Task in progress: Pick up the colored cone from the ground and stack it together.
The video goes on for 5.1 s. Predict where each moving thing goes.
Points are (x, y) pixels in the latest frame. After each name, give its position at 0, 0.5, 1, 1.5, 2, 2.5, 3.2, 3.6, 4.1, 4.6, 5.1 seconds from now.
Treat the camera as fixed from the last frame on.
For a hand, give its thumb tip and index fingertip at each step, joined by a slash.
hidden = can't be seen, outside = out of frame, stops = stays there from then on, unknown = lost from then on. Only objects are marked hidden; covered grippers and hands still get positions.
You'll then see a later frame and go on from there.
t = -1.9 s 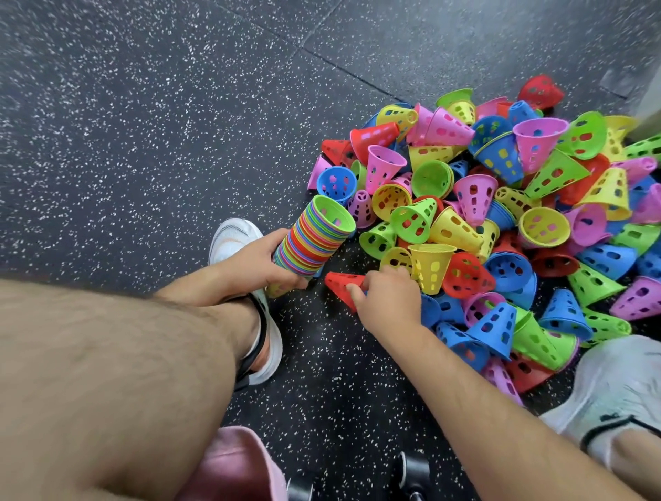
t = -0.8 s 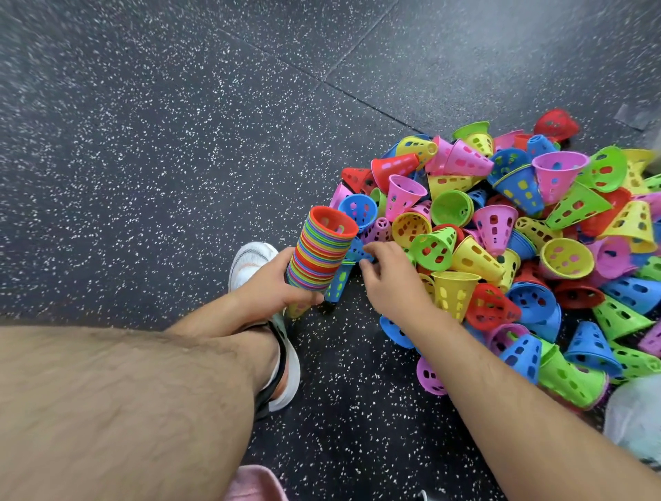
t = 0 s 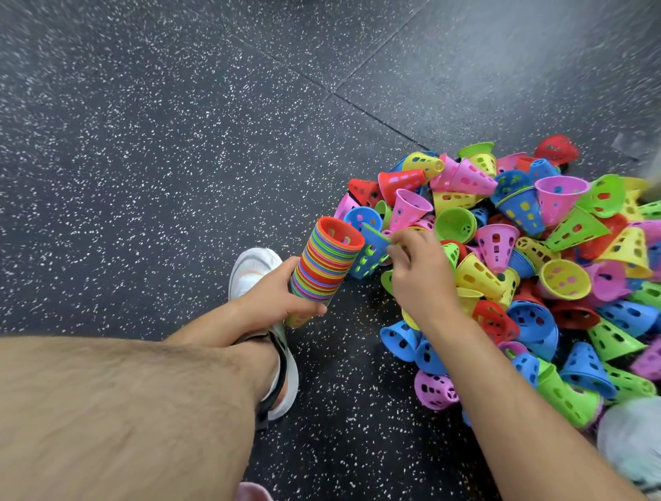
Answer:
tall stack of multicolored cones: (321, 267) (323, 265) (312, 258) (316, 258) (321, 262) (327, 265) (329, 265) (331, 265) (350, 273) (369, 271) (373, 258)
nested blue and green cones: (370, 253) (341, 229) (324, 219) (328, 220) (336, 224) (346, 234) hidden hidden hidden hidden hidden
blue cone: (362, 220) (362, 220) (362, 220) (366, 239) (395, 216) (393, 177) (369, 218) (354, 234) (376, 245) (397, 246) hidden
blue cone: (357, 262) (357, 262) (357, 262) (363, 274) (385, 241) (387, 218) (354, 235) hidden hidden hidden hidden
green cone: (449, 254) (449, 254) (449, 254) (449, 254) (449, 254) (449, 254) (449, 254) (449, 254) (436, 265) (454, 231) (401, 223)
left hand: (323, 312)/(313, 277) (328, 311)/(316, 275) (323, 303)/(307, 269) (324, 305)/(310, 270) (328, 307)/(314, 273) (326, 311)/(317, 275) (324, 312)/(318, 276) (328, 312)/(320, 275) (341, 319)/(338, 282) (358, 313)/(356, 277) (367, 301)/(364, 265)
right hand: (394, 248)/(389, 243) (369, 246)/(357, 234) (353, 278)/(335, 255) (384, 285)/(372, 269) (396, 245)/(395, 249) (398, 213)/(399, 213) (403, 218)/(394, 205) (393, 244)/(377, 235) (437, 273)/(442, 260) (444, 218)/(464, 216) (417, 211)/(418, 207)

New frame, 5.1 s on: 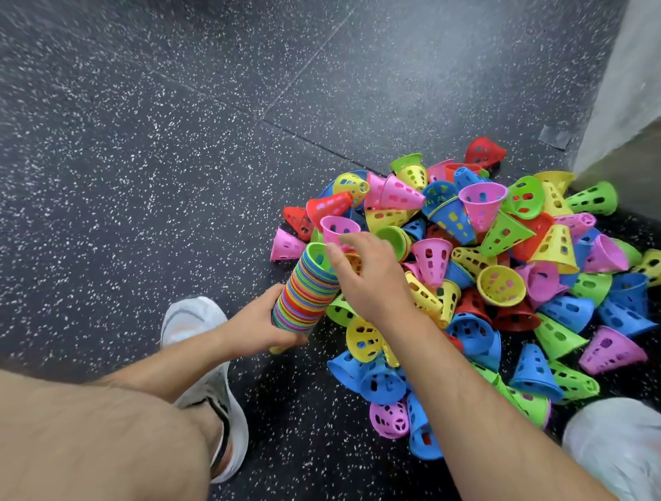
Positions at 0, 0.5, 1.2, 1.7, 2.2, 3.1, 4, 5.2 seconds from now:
tall stack of multicolored cones: (306, 293) (294, 296) (285, 286) (303, 291) (301, 297) (323, 297) (348, 292) (349, 296)
pink cone: (339, 229) (338, 235) (295, 244) (321, 254) (322, 259) hidden hidden hidden
green cone: (393, 242) (393, 242) (393, 242) (387, 243) (393, 239) (348, 252) (377, 252) hidden
pink cone: (432, 259) (432, 259) (432, 259) (432, 259) (432, 259) (432, 259) (425, 253) (379, 255)
yellow cone: (423, 296) (423, 296) (423, 296) (423, 296) (423, 296) (423, 296) (423, 296) (404, 291)
left hand: (303, 341)/(299, 301) (292, 342)/(284, 306) (291, 329)/(280, 298) (301, 337)/(297, 302) (298, 343)/(297, 308) (309, 352)/(310, 312) (337, 343)/(338, 300) (333, 349)/(336, 309)
right hand: (331, 247)/(339, 238) (346, 242)/(343, 239) (312, 246)/(308, 239) (388, 254)/(394, 241) (381, 246)/(408, 230) (356, 243)/(355, 235) (423, 258)/(437, 226) (407, 284)/(399, 257)

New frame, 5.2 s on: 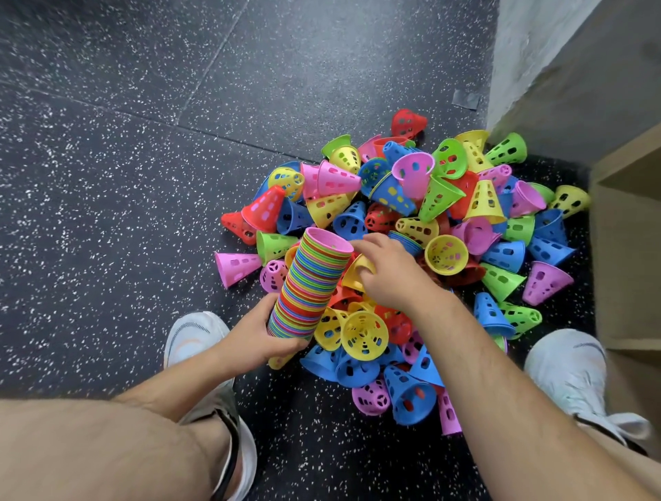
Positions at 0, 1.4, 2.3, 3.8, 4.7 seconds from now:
tall stack of multicolored cones: (307, 290) (310, 303) (311, 323) stops
yellow cone: (358, 273) (338, 256) hidden hidden hidden
yellow cone: hidden (388, 278) (416, 258) (348, 288) hidden
red cone: (397, 325) (397, 325) (397, 325) (366, 286) (350, 285)
yellow cone: (365, 336) (365, 336) (365, 336) (365, 336) (379, 299)
left hand: (302, 347)/(297, 306) (301, 363)/(298, 320) (288, 387)/(295, 338) (292, 386)/(299, 340) (292, 383)/(297, 338)
right hand: (360, 265)/(347, 241) (377, 278)/(372, 269) (400, 260)/(434, 242) (356, 280)/(372, 264) (365, 308)/(388, 287)

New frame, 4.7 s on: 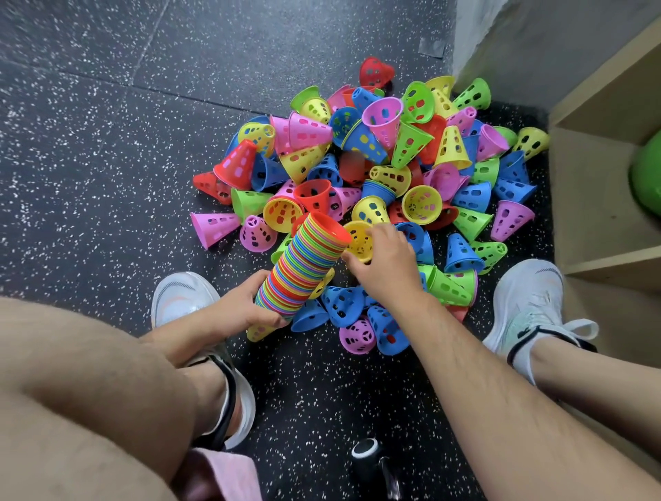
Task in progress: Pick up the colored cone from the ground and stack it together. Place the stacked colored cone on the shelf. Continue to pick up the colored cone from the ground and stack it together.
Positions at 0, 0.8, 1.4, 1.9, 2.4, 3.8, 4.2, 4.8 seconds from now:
tall stack of multicolored cones: (299, 271) (299, 271) (305, 190) outside hidden hidden hidden hidden
yellow cone: (358, 241) (330, 224) (363, 88) hidden hidden hidden hidden hidden
left hand: (281, 325)/(283, 287) (282, 325)/(283, 287) (297, 243)/(286, 201) unknown
right hand: (346, 251)/(366, 232) (326, 223)/(333, 216) (350, 106)/(350, 99) unknown

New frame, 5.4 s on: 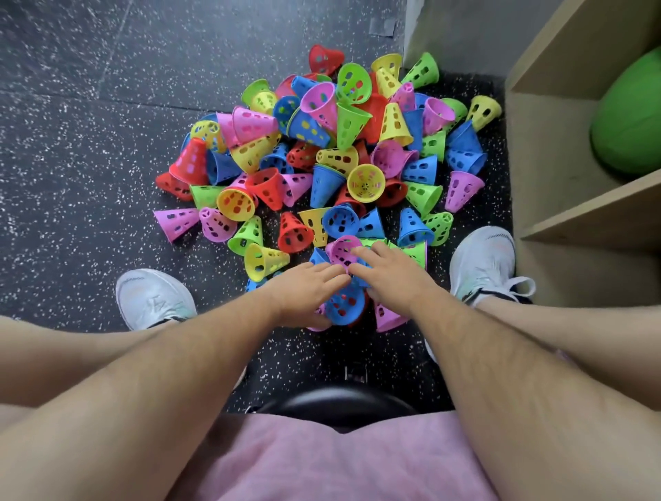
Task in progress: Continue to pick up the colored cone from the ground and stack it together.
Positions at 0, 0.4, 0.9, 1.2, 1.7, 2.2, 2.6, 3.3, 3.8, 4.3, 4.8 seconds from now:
blue cone: (321, 259) (326, 246) (310, 239) (281, 245) (224, 272) (206, 248) (237, 252) (230, 256) (225, 260) (235, 254) (255, 251)
blue cone: (344, 304) (376, 217) (319, 233) (287, 238) hidden hidden hidden hidden hidden hidden hidden
blue cone: (286, 299) (286, 299) (286, 299) (286, 299) (246, 302) (257, 259) (263, 231) (238, 251) hidden hidden hidden
blue cone: (256, 302) (256, 302) (256, 302) (256, 302) (256, 302) (256, 302) (256, 302) (256, 302) (248, 300) (269, 227) (256, 248)
left hand: (332, 320)/(345, 279) (333, 269)/(316, 233) (325, 255)/(312, 224) (298, 258)/(282, 218) (228, 289)/(221, 253) (222, 263)/(203, 229) (254, 269)/(237, 234) (253, 272)/(230, 234) (247, 274)/(225, 240) (253, 272)/(232, 232) (274, 269)/(255, 225)
right hand: (370, 280)/(351, 264) (389, 212)/(386, 197) (323, 213)/(310, 212) (297, 213)/(287, 216) (252, 318)/(243, 312) (244, 284)/(257, 252) (249, 236)/(265, 208) (277, 317)/(270, 311) (256, 316)/(254, 286) (262, 227)/(285, 208) (254, 252)/(264, 224)

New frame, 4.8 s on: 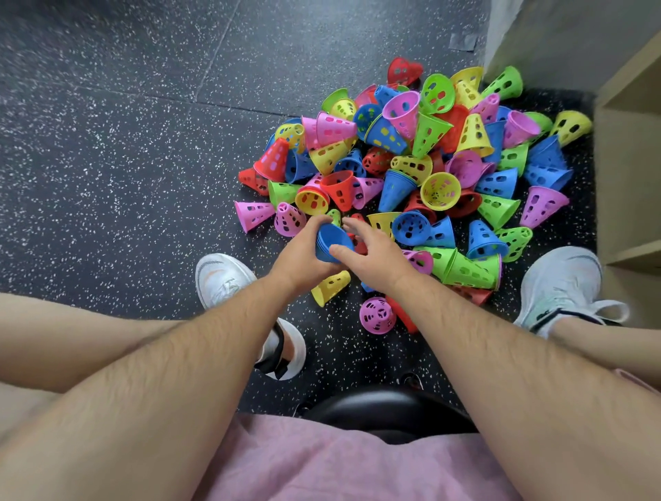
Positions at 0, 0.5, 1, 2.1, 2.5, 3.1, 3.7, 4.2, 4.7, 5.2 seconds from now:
yellow cone: (330, 288) (330, 288) (330, 288) (304, 293) (312, 261) (348, 256) (364, 290) (349, 258) (345, 261) (349, 270)
blue cone: (332, 245) (343, 264) (338, 263) (293, 257) (291, 258) (334, 266) (337, 284) (327, 262) (330, 267) (332, 273)
blue cone: (335, 242) (348, 261) hidden hidden hidden hidden hidden hidden hidden hidden
blue cone: (377, 272) (376, 271) (377, 259) (292, 253) (289, 254) hidden hidden hidden hidden hidden
pink cone: (377, 315) (377, 315) (377, 315) (377, 315) (377, 315) (377, 315) (370, 315) (366, 238) (352, 257) (352, 236)
left hand: (347, 265)/(332, 221) (352, 284)/(345, 241) (347, 283)/(336, 238) (309, 274)/(290, 247) (307, 275)/(287, 247) (346, 284)/(337, 249) (352, 307)/(342, 269) (344, 282)/(328, 249) (345, 290)/(335, 252) (345, 293)/(334, 256)
right hand: (333, 245)/(340, 221) (383, 278)/(374, 246) (391, 246)/(392, 247) (329, 296)/(303, 286) (346, 278)/(340, 269) (357, 264)/(355, 263) (376, 313)/(367, 297) (374, 251)/(386, 239) (348, 259)/(357, 234) (366, 243)/(374, 245)

